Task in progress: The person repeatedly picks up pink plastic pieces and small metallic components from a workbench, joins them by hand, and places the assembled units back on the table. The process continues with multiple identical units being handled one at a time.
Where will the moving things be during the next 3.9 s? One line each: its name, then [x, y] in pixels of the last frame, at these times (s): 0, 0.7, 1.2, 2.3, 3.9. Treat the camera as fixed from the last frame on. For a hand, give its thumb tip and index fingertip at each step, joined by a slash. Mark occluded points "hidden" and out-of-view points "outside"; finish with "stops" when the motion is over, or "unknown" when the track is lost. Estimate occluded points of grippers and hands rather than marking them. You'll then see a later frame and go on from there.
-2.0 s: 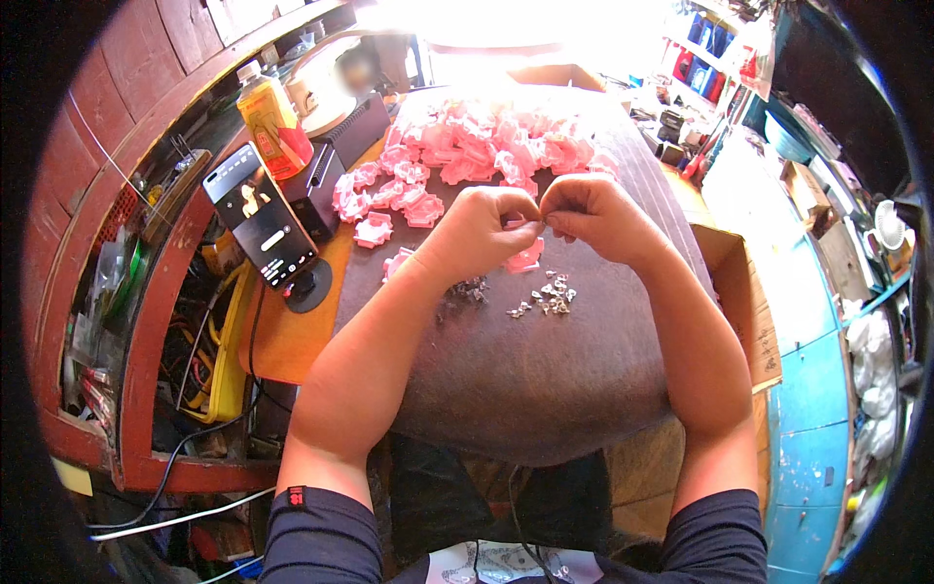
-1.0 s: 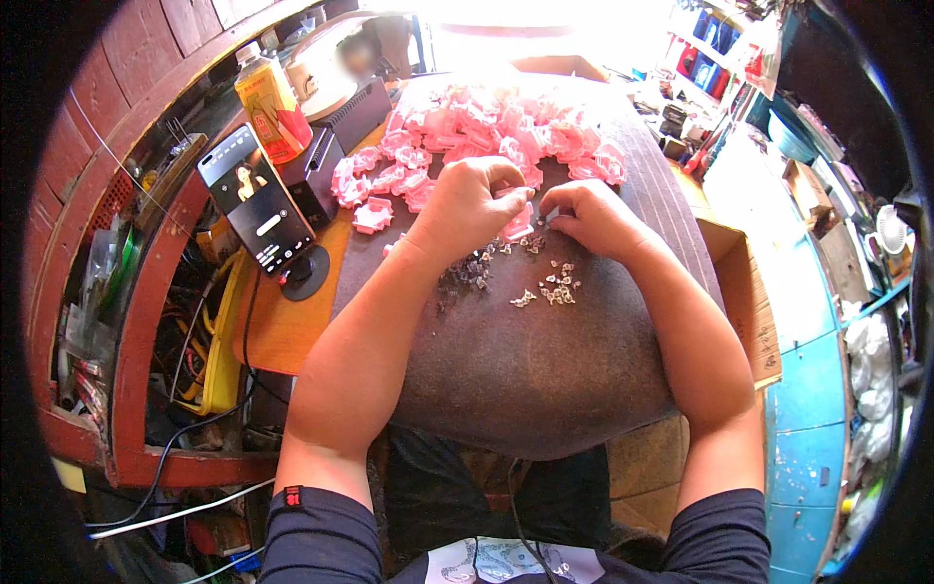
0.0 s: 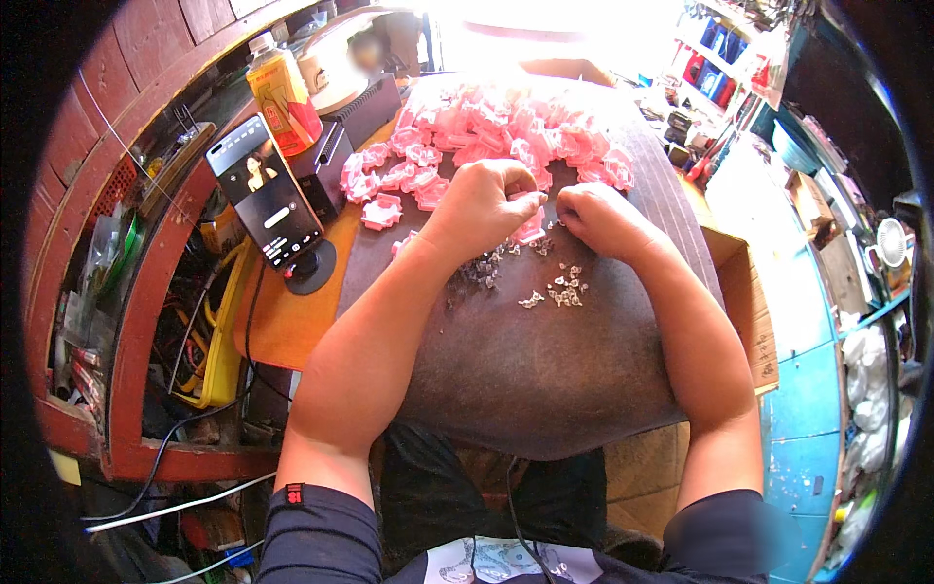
left hand: [540, 200]/[532, 193] [547, 220]/[542, 209] [550, 213]/[549, 206] [535, 186]/[532, 180] [542, 187]/[537, 180]

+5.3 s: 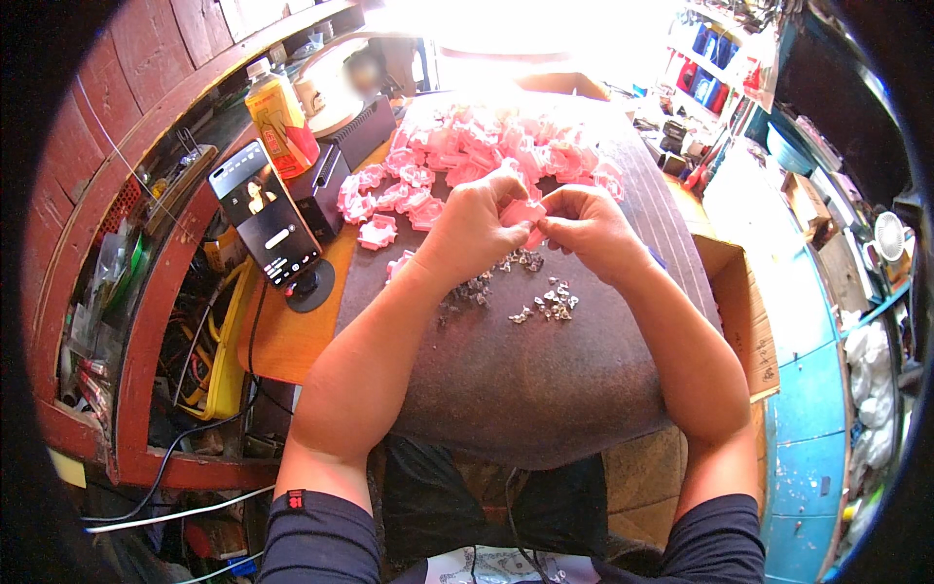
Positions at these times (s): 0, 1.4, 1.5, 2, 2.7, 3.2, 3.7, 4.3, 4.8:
pink plastic piece: [522, 218] [543, 191] [635, 128] hidden hidden hidden hidden hidden hidden
pink plastic piece: hidden hidden [525, 197] [525, 197] [514, 202] [507, 196] [525, 254] [529, 229] [531, 209]
small metal clip: hidden hidden hidden hidden hidden hidden [546, 222] [555, 203] [551, 210]
left hand: [531, 225]/[525, 202] [531, 200]/[520, 182] [513, 191]/[505, 178] [488, 207]/[499, 200] [507, 202]/[505, 191] [507, 198]/[509, 177] [536, 230]/[535, 219] [529, 203]/[533, 203] [521, 202]/[527, 183]
right hand: [536, 223]/[536, 222] [570, 197]/[566, 194] [641, 157]/[618, 143] [540, 221]/[535, 193] [543, 213]/[539, 201] [552, 232]/[556, 230] [543, 218]/[544, 226] [553, 205]/[550, 208] [550, 214]/[552, 219]

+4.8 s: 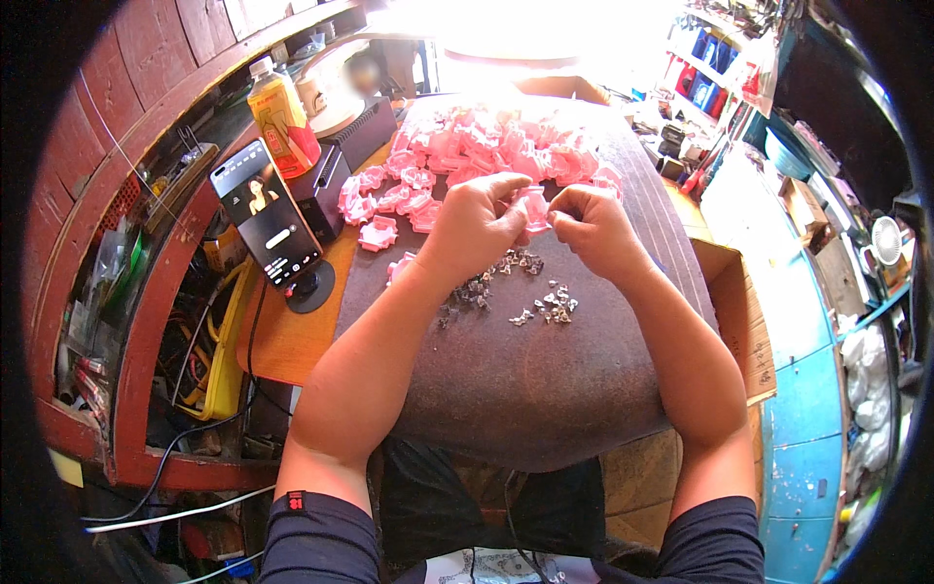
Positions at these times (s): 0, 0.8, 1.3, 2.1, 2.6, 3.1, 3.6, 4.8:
pink plastic piece: [531, 212] [534, 212] [525, 209] [530, 201] [505, 188] [517, 242] [515, 253] [522, 253]
left hand: [521, 205]/[526, 186] [536, 213]/[533, 190] [522, 220]/[520, 184] [530, 209]/[528, 172] [507, 182]/[498, 158] [524, 220]/[520, 214] [529, 213]/[533, 230] [536, 224]/[535, 224]
right hand: [549, 217]/[551, 222] [548, 219]/[556, 215] [541, 209]/[539, 214] [544, 206]/[538, 214] [522, 241]/[517, 234] [541, 228]/[544, 223] [533, 226]/[532, 211] [541, 212]/[540, 218]

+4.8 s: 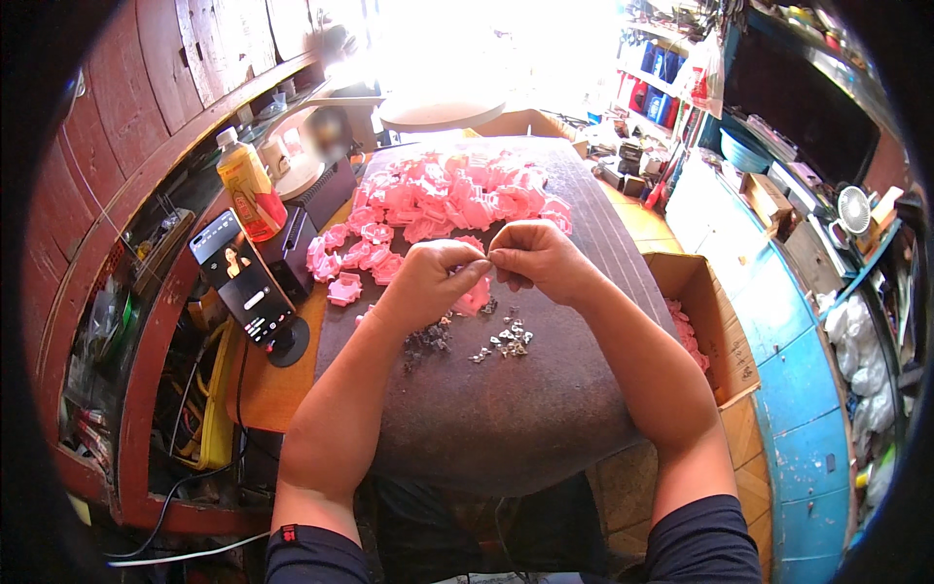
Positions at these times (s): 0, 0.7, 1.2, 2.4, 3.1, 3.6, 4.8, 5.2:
pink plastic piece: [473, 295] [479, 253] [477, 250] [476, 245] [700, 220] hidden hidden hidden
pink plastic piece: hidden hidden hidden hidden [472, 252] [455, 235] [457, 240] [466, 278]
left hand: [486, 266]/[486, 266] [465, 250]/[477, 228] [466, 248]/[475, 227] [476, 254]/[478, 221] [464, 260]/[468, 237] [462, 233]/[453, 221] [460, 231]/[448, 216] [471, 251]/[471, 251]
right hand: [489, 254]/[490, 260] [491, 260]/[494, 259] [489, 258]/[488, 257] [488, 252]/[486, 257] [601, 172]/[555, 171] [517, 232]/[512, 233] [510, 287]/[499, 275] [508, 264]/[492, 233]

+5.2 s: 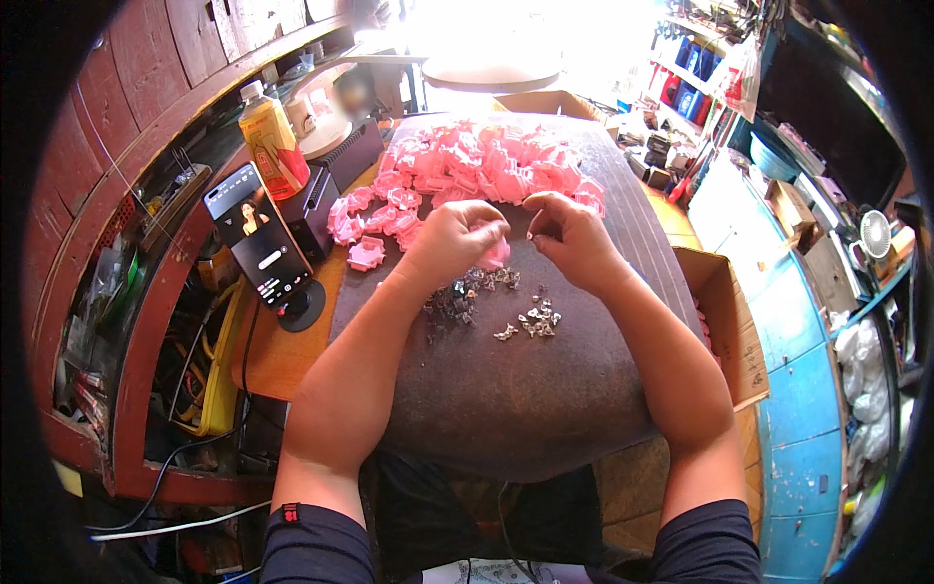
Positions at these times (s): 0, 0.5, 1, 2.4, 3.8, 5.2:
pink plastic piece: [493, 253] [502, 274] [506, 244] [515, 222] [514, 223] [514, 215]
left hand: [502, 224]/[501, 224] [513, 251]/[511, 241] [504, 229]/[511, 219] [510, 232]/[513, 197] [511, 232]/[514, 199] [514, 226]/[518, 192]
right hand: [537, 242]/[524, 208] [529, 243]/[522, 233] [532, 227]/[529, 229] [527, 236]/[533, 235] [520, 239]/[531, 238] [524, 230]/[520, 229]

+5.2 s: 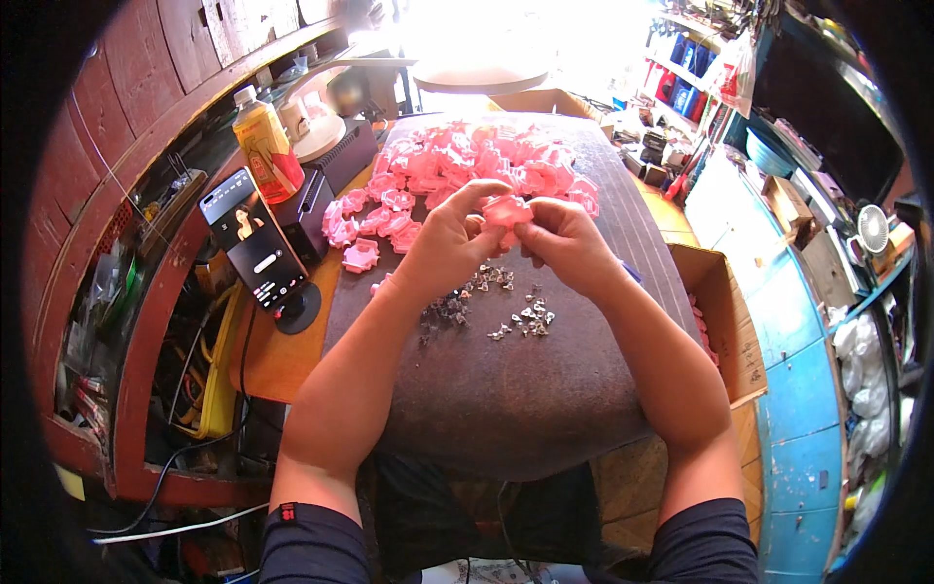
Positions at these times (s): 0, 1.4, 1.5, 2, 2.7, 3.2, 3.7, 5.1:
pink plastic piece: [506, 215] [489, 213] [488, 216] [487, 229] [498, 269] [499, 268] [501, 266] [501, 228]
left hand: [507, 225]/[510, 192] [491, 222]/[483, 190] [489, 223]/[482, 192] [495, 227]/[495, 203] [507, 244]/[508, 236] [506, 243]/[505, 236] [509, 241]/[506, 237] [492, 216]/[496, 200]
right hand: [517, 229]/[513, 228] [536, 294]/[539, 290] [533, 293]/[536, 288] [530, 257]/[534, 254] [519, 231]/[519, 234] [521, 240]/[520, 238] [513, 239]/[511, 236] [522, 237]/[517, 236]

